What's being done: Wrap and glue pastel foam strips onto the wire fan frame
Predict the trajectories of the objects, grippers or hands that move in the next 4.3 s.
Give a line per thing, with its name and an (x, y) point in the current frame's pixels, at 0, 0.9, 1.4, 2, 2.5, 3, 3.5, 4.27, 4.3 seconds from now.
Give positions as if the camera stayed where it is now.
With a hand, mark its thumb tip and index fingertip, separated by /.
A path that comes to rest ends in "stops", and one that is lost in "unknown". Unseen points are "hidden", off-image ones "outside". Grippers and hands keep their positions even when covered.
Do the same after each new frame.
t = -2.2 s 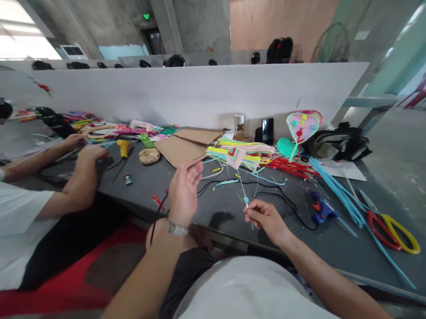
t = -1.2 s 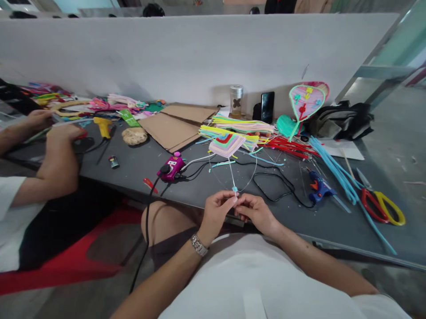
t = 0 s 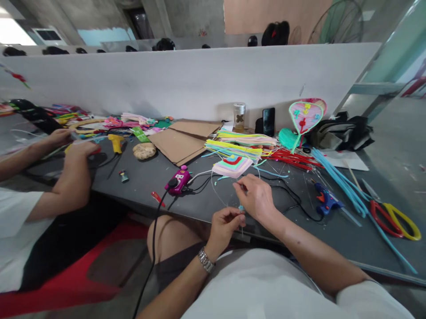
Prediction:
wire fan frame with pastel stripes: (234, 177) (233, 175) (232, 174) (241, 199) stops
left hand: (247, 216)/(242, 217) (243, 211)/(240, 212) (242, 213)/(241, 214) (220, 223)/(217, 242) (227, 210)/(232, 203) (234, 207)/(237, 198) stops
right hand: (237, 184)/(238, 189) (257, 218)/(262, 227) (240, 225)/(245, 228) (261, 243)/(263, 246) (276, 218)/(269, 216) (253, 198)/(242, 196) (249, 198)/(240, 197) (246, 193)/(238, 193) (245, 193)/(238, 193)

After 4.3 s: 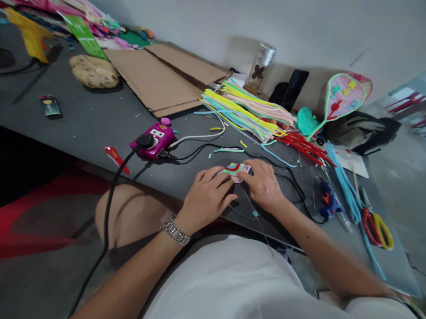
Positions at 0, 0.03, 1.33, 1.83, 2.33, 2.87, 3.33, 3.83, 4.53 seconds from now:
left hand: (234, 194)/(236, 183) (234, 194)/(236, 183) (229, 190)/(235, 178) (205, 180)/(201, 190) (211, 178)/(209, 182) (205, 171)/(204, 174) (209, 222)/(214, 225) (208, 246)/(219, 247) (192, 214)/(183, 229)
right hand: (248, 178)/(237, 175) (248, 178)/(237, 175) (254, 162)/(246, 158) (302, 212)/(305, 223) (292, 163)/(289, 165) (265, 134)/(261, 136) (221, 228)/(217, 219) (222, 271)/(231, 257) (209, 252)/(216, 253)

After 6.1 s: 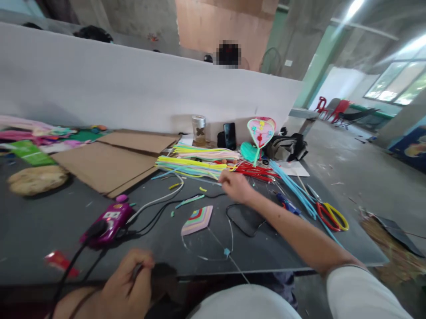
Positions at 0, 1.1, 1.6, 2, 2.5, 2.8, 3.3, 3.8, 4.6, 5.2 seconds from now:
yellow pipe cleaner strip: hidden (197, 165) (247, 173) (276, 135) (182, 269) (192, 271) (198, 269) (247, 232) (205, 228) (206, 230)
black glue gun power cord: (240, 207) (240, 207) (240, 207) (240, 207) (240, 207) (244, 207) (254, 192) stops
right hand: (223, 185)/(218, 187) (225, 171)/(224, 168) (269, 176)/(271, 181) (305, 206)/(304, 206) (255, 250)/(254, 255) (251, 235)/(254, 234) (219, 249)/(221, 253) (211, 228)/(211, 234) (215, 226)/(216, 227) (218, 230)/(218, 237)

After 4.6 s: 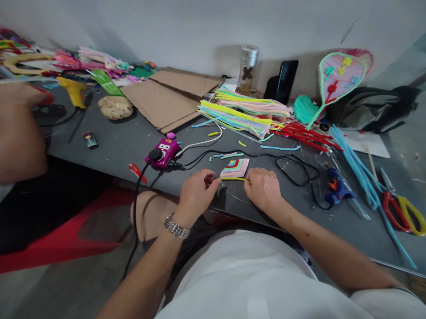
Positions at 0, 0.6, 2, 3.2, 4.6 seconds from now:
wire fan frame with pastel stripes: (240, 180) (245, 179) (251, 172) (243, 174) (252, 182)
yellow pipe cleaner strip: (240, 179) (243, 181) (244, 172) (307, 187) (277, 202)
left hand: (219, 179)/(216, 178) (233, 182)/(229, 173) (235, 159)/(229, 159) (231, 161)/(228, 162) (238, 164)/(235, 164)
right hand: (249, 180)/(249, 181) (255, 184)/(253, 190) (254, 185)/(246, 181) (248, 183)/(251, 187) (251, 160)/(250, 163)

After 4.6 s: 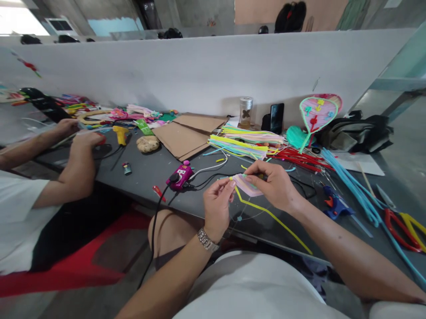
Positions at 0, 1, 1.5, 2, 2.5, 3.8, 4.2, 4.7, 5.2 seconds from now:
wire fan frame with pastel stripes: (248, 195) (250, 193) (251, 197) (254, 199) (253, 197) (255, 192) stops
yellow pipe cleaner strip: (268, 211) (272, 209) (274, 212) (275, 209) (273, 208) (277, 192) (278, 192) (257, 197) (306, 205)
left hand: (236, 181)/(235, 182) (238, 178)/(232, 176) (241, 178)/(237, 177) (241, 181)/(239, 179) (240, 182)/(237, 179) (241, 178)/(236, 184) (245, 182)/(239, 187) stops
right hand: (245, 178)/(246, 180) (246, 178)/(245, 178) (245, 180)/(247, 180) (247, 181)/(249, 180) (247, 181)/(248, 180) (265, 181)/(267, 178) (267, 178)/(268, 175) (258, 196)/(258, 198) (265, 191)/(263, 196)

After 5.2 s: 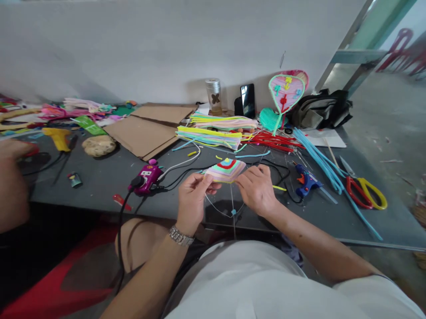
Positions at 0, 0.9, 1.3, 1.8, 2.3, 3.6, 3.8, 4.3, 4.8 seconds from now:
wire fan frame with pastel stripes: (230, 182) (228, 179) (227, 178) (229, 181) (232, 181) (227, 182) (227, 184) (230, 187) (234, 190)
yellow pipe cleaner strip: (277, 188) (243, 171) (237, 174) (241, 177) (244, 182) (245, 179) (244, 180) (247, 187) (252, 189)
left hand: (215, 174)/(210, 182) (213, 171)/(207, 177) (210, 169)/(209, 168) (232, 184)/(230, 187) (234, 183)/(229, 188) (231, 184)/(226, 192) (230, 187)/(225, 194) (232, 190)/(226, 198) (236, 192)/(230, 202)
right hand: (239, 180)/(238, 185) (246, 170)/(246, 172) (244, 170)/(241, 166) (248, 173)/(245, 169) (250, 182)/(247, 172) (254, 176)/(250, 178) (252, 176)/(249, 178) (254, 186)/(255, 183) (260, 189)/(259, 185)

